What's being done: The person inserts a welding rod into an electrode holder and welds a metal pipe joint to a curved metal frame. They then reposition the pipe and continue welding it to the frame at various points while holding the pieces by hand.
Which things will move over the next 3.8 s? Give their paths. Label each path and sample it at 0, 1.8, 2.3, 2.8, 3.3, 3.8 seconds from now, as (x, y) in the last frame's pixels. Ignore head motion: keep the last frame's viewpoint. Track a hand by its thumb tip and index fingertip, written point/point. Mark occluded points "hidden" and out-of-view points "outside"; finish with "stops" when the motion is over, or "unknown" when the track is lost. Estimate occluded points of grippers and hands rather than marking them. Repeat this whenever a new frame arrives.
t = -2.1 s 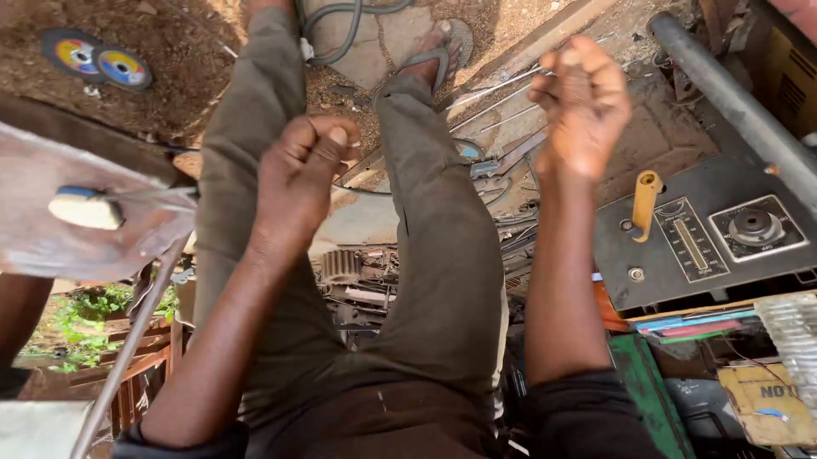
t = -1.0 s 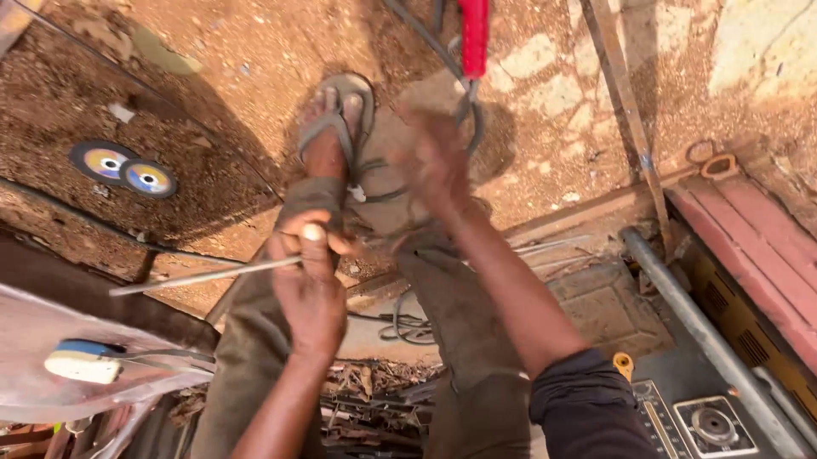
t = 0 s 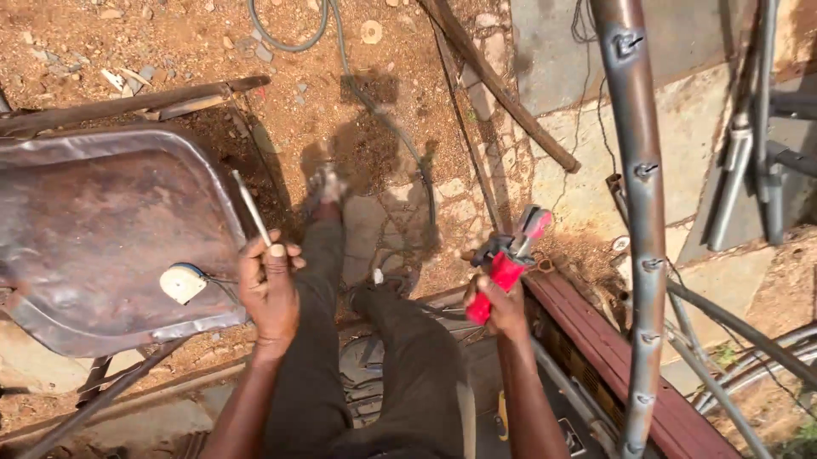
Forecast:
welding rod: (255, 217) hidden hidden outside outside outside
red electrode holder with cable: (507, 265) hidden hidden outside outside outside

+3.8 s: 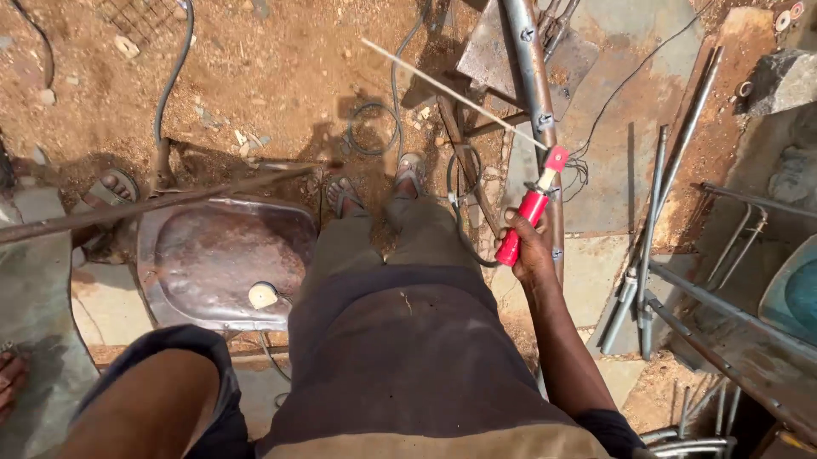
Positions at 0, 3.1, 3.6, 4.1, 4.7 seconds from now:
welding rod: (454, 94) (535, 255) (571, 254) (614, 252) (668, 251)
red electrode holder with cable: (532, 207) (517, 332) (540, 346) (593, 357) (685, 378)
silver metal pipe with T-joint: hidden hidden hidden (521, 135) (556, 108)
right hand: (512, 208)/(528, 194) (482, 306)/(507, 324) (528, 322)/(545, 341) (580, 322)/(601, 357) (637, 358)/(718, 386)

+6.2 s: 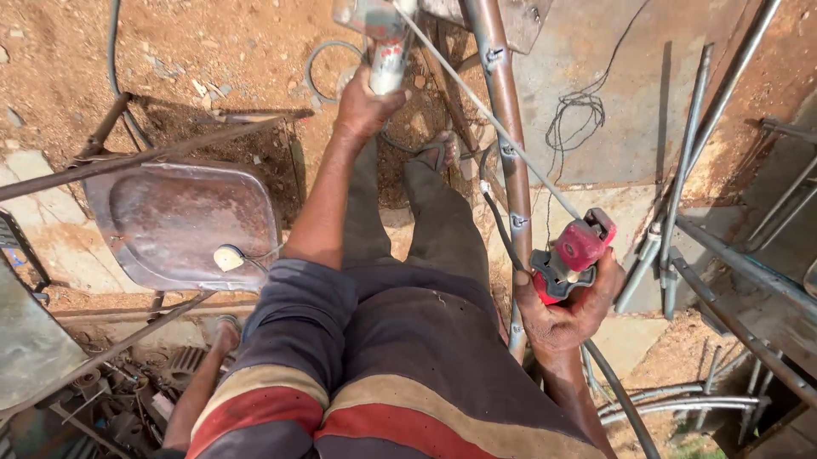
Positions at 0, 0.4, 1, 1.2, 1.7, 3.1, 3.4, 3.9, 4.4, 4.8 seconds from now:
welding rod: (488, 112) (459, 115) (444, 118) (505, 132) (492, 123) (523, 123) (552, 112) (491, 105) (499, 107) (500, 103)
red electrode holder with cable: (569, 260) (547, 260) (536, 268) (589, 295) (590, 271) (609, 234) (610, 221) (580, 220) stops
silver metal pipe with T-joint: (389, 32) (388, 33) (388, 52) (385, 53) (384, 59) (378, 49) (380, 76) (383, 35) (385, 32) (386, 29)
left hand: (405, 96)/(386, 76) (402, 103)/(393, 89) (404, 105)/(392, 89) (404, 94)/(386, 86) (402, 75)/(388, 68) (395, 95)/(388, 87) (397, 88)/(387, 87) (399, 96)/(391, 96) (403, 91)/(392, 89) (402, 89)/(395, 88)
right hand: (522, 276)/(611, 251) (518, 287)/(596, 256) (519, 312)/(586, 268) (542, 329)/(621, 287) (543, 306)/(629, 263) (556, 237)/(620, 225) (541, 227)/(633, 224) (527, 228)/(617, 209) stops

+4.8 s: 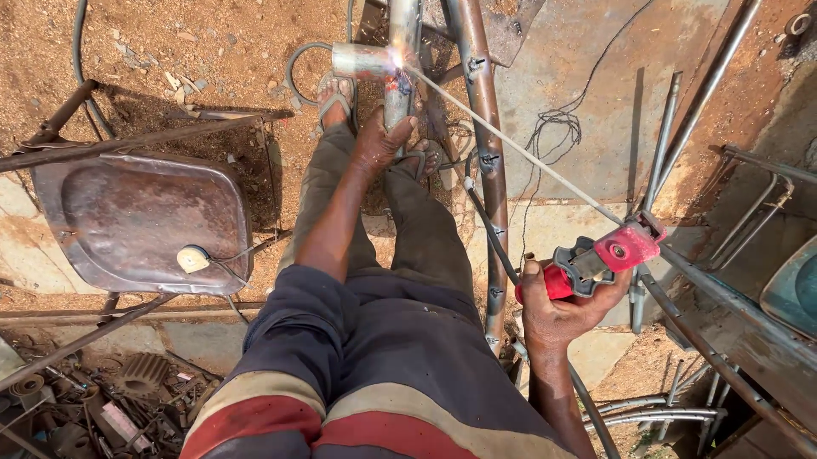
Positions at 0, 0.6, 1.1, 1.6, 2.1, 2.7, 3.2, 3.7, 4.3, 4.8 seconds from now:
welding rod: (513, 145) (528, 130) (564, 153) (506, 131) (491, 126) (496, 135) (493, 133) (501, 128) (488, 121) (519, 100)
red electrode holder with cable: (590, 263) (612, 248) (605, 262) (577, 240) (570, 241) (572, 242) (572, 244) (578, 249) (566, 236) (589, 216)
silver metal pipe with T-joint: (402, 61) (404, 65) (393, 98) (396, 84) (400, 48) (399, 52) (402, 50) (402, 47) (407, 45) (406, 26)
left hand: (414, 120)/(406, 117) (415, 119)/(399, 115) (411, 105)/(382, 98) (411, 112)/(376, 91) (410, 118)/(383, 106) (411, 118)/(382, 112) (413, 117)/(386, 107) (414, 115)/(387, 105) stops
right hand: (531, 264)/(618, 257) (556, 249)/(622, 236) (544, 257)/(623, 254) (522, 248)/(606, 236) (518, 249)/(604, 231) (520, 251)/(606, 231) (520, 254)/(605, 232) (523, 252)/(609, 236) (513, 246)/(601, 229) (549, 218)/(594, 204)

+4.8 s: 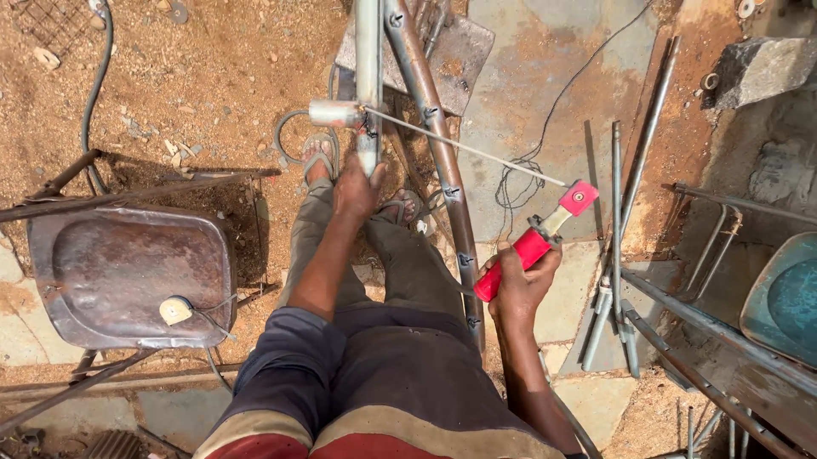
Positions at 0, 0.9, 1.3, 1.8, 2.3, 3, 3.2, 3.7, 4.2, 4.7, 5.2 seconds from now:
welding rod: (466, 148) (438, 160) (440, 157) (434, 160) (439, 159) (436, 159) (436, 160) (435, 157) (425, 160) (421, 158) (452, 165)
red electrode holder with cable: (539, 240) (491, 234) (509, 242) (508, 245) (510, 241) (509, 242) (509, 242) (504, 236) (493, 229) (492, 228) (503, 234)
silver metal pipe with T-joint: (369, 99) (376, 4) (368, 99) (364, 114) (364, 114) (363, 120) (363, 122) (367, 124) (351, 118) (347, 115) (360, 155)
left hand: (385, 164)/(362, 162) (399, 176)/(376, 156) (388, 160)/(368, 158) (384, 165)/(364, 159) (382, 159)/(361, 158) (382, 162)/(359, 156) (382, 160)/(360, 161) (386, 167)/(364, 164) (371, 169)/(350, 174) (371, 171)/(349, 172) (379, 168)/(356, 164)
right hand: (505, 244)/(542, 229) (471, 254)/(527, 229) (471, 254)/(535, 229) (467, 256)/(532, 234) (467, 253)/(535, 233) (466, 251)/(533, 233) (466, 252)/(533, 233) (464, 249)/(528, 226) (452, 248)/(509, 224) (453, 248)/(507, 221) (463, 251)/(522, 225)

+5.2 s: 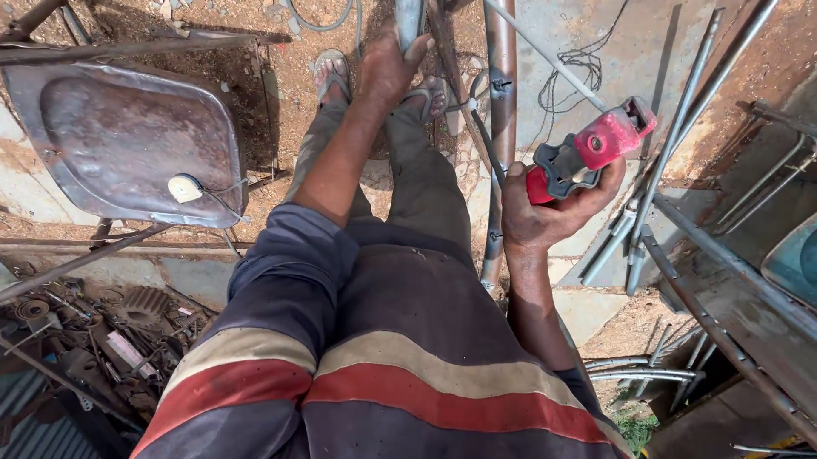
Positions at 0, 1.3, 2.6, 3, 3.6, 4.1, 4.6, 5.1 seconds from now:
welding rod: (540, 48) (503, 24) (500, 29) (501, 28) (501, 30) stops
red electrode holder with cable: (585, 156) (564, 149) (560, 156) (561, 160) stops
silver metal pipe with T-joint: (408, 19) outside stops
left hand: (430, 41)/(401, 32) (438, 35)/(410, 31) (435, 29)/(408, 22) (439, 28)/(410, 24) (441, 26)/(407, 21) (440, 24)/(409, 18) stops
right hand: (524, 168)/(616, 148) (511, 159)/(603, 139) (509, 166)/(599, 145) (511, 169)/(603, 149) stops

